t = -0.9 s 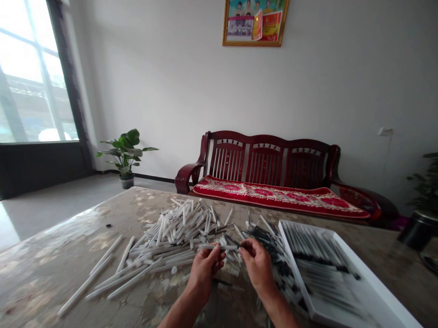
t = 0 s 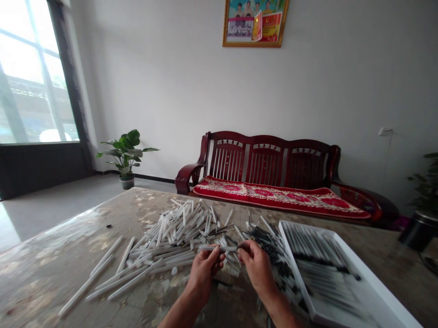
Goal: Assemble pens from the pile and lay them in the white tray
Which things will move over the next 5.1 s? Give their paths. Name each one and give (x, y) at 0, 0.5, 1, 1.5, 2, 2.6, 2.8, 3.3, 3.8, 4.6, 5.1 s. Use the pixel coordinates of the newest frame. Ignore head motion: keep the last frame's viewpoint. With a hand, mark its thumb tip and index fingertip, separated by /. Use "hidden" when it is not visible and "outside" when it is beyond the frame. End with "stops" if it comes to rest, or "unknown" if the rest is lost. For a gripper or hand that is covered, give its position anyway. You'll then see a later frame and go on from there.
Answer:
translucent white pen barrel: (215, 248) (220, 250) (221, 250) (221, 251) (221, 251) (222, 252) (223, 251) (230, 256) (213, 244) (220, 252) (219, 250)
left hand: (223, 247)/(219, 249) (224, 248)/(220, 249) (224, 248)/(221, 250) (225, 248)/(222, 251) (223, 247)/(221, 253) (225, 250)/(222, 252) (224, 248)/(219, 247) (227, 259)/(230, 257) (212, 239)/(212, 244) (217, 243)/(213, 247) (222, 247)/(217, 249)
right hand: (239, 249)/(238, 249) (241, 246)/(238, 259) (239, 248)/(238, 258) (240, 247)/(241, 263) (239, 248)/(239, 260) (240, 245)/(241, 266) (242, 244)/(244, 265) (246, 241)/(250, 263) (238, 265)/(234, 268) (240, 263)/(231, 260) (237, 261)/(231, 257)

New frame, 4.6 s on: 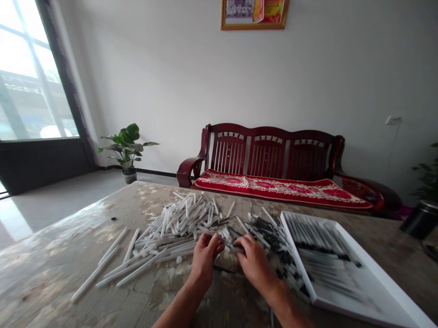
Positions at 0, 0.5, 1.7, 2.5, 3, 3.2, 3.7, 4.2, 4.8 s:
translucent white pen barrel: (222, 241) (222, 240) (224, 242) (233, 242) (318, 251) (321, 254) hidden hidden hidden
left hand: (220, 234)/(216, 237) (225, 237)/(220, 239) (228, 243)/(224, 244) (234, 248)/(231, 245) (213, 231)/(213, 234) (210, 231)/(211, 234) (203, 229)/(205, 233) (192, 222)/(195, 226) (191, 222)/(194, 225)
right hand: (242, 252)/(233, 249) (240, 250)/(233, 247) (233, 260)/(232, 253) (240, 250)/(236, 245) (338, 260)/(336, 264) (349, 275)/(342, 275) (285, 250)/(279, 250) (210, 235)/(211, 229) (220, 254)/(212, 249)

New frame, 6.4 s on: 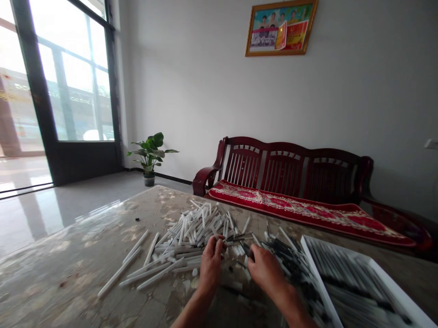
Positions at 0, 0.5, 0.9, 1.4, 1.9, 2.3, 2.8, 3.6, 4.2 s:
translucent white pen barrel: (224, 242) (239, 250) (245, 258) (245, 257) (243, 258) (244, 260) (243, 264) (246, 259) (243, 258)
thin pen refill: (246, 250) (273, 229) (271, 233) (267, 237) (269, 246) (272, 250) (272, 264) (257, 251) hidden
left hand: (222, 240)/(224, 241) (236, 257)/(239, 255) (242, 263)/(244, 264) (243, 264)/(245, 265) (244, 263)/(247, 264) (244, 265)/(248, 264) (245, 270)/(248, 273) (246, 269)/(249, 274) (245, 264)/(248, 266)
right hand: (254, 259)/(249, 258) (264, 245)/(262, 246) (260, 246)/(258, 246) (259, 247)/(257, 249) (253, 252)/(253, 249) (254, 261)/(251, 241) (254, 264)/(252, 250) (250, 256)/(251, 256) (250, 253)/(247, 246)

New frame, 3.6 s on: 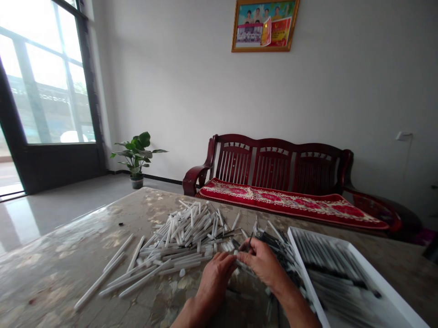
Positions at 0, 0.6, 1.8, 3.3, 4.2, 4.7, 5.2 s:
translucent white pen barrel: (233, 255) (230, 255) (216, 246) (218, 248) (224, 253) stops
small black pen tip: hidden hidden (278, 256) (242, 251) (239, 255) hidden hidden
left hand: (234, 265)/(237, 269) (232, 260)/(236, 261) (229, 245)/(226, 248) (228, 247)/(225, 248) (230, 252)/(227, 252) stops
right hand: (236, 252)/(238, 252) (236, 249)/(234, 242) (285, 259)/(278, 258) (243, 255)/(241, 252) (242, 250)/(238, 246) (238, 252)/(240, 262) (240, 249)/(240, 268)

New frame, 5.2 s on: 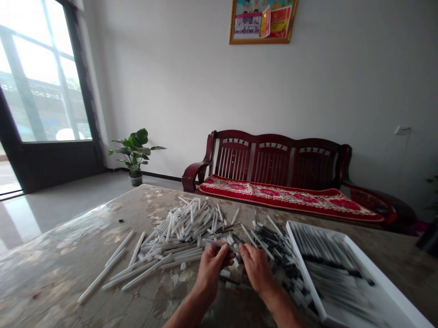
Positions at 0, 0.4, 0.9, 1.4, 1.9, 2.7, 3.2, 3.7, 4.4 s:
translucent white pen barrel: (223, 246) (224, 245) (226, 246) (232, 244) (234, 247) (236, 252) (240, 250) hidden hidden
left hand: (230, 245)/(227, 246) (227, 242)/(225, 244) (220, 241)/(222, 240) (224, 248)/(228, 247) (227, 250)/(230, 249) (230, 254)/(230, 252) (229, 253)/(230, 240) (222, 247)/(225, 238) (211, 242)/(215, 236)
right hand: (240, 243)/(240, 260) (240, 241)/(238, 260) (243, 257)/(240, 254) (248, 241)/(241, 239) (247, 244)/(239, 242) (245, 250)/(241, 250) (253, 249)/(250, 249) unknown

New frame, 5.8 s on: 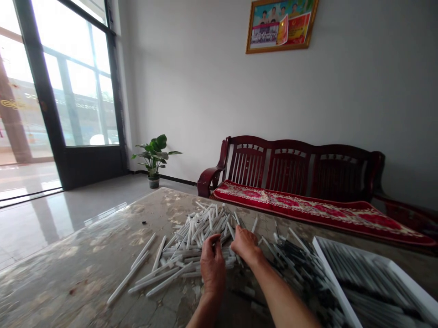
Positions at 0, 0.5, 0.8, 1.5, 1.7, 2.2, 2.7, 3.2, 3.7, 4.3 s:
translucent white pen barrel: hidden (238, 246) (243, 256) (225, 246) (226, 246) (233, 247) (233, 248) (235, 251) (240, 253) (242, 254)
left hand: (218, 240)/(220, 237) (237, 245)/(239, 243) (238, 245)/(240, 249) (226, 244)/(226, 242) (224, 244)/(225, 243) (241, 245)/(239, 250) (233, 246)/(233, 247) (236, 248)/(235, 249) (242, 250)/(240, 253) (243, 252)/(242, 254)

